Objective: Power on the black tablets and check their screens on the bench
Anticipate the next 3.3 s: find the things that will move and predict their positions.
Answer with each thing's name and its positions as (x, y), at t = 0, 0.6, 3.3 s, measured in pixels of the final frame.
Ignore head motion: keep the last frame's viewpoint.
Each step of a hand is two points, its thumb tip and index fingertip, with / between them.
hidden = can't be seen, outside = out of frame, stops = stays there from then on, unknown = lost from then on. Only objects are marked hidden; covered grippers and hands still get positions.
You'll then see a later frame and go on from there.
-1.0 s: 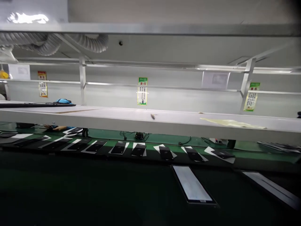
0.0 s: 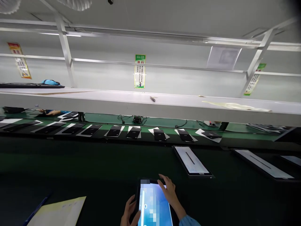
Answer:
black tablet: (155, 207) (153, 218) outside
clear protective screen film: hidden (153, 216) outside
left hand: (138, 205)/(134, 197) (134, 204)/(131, 195) outside
right hand: (159, 180)/(158, 175) (141, 175)/(142, 179) outside

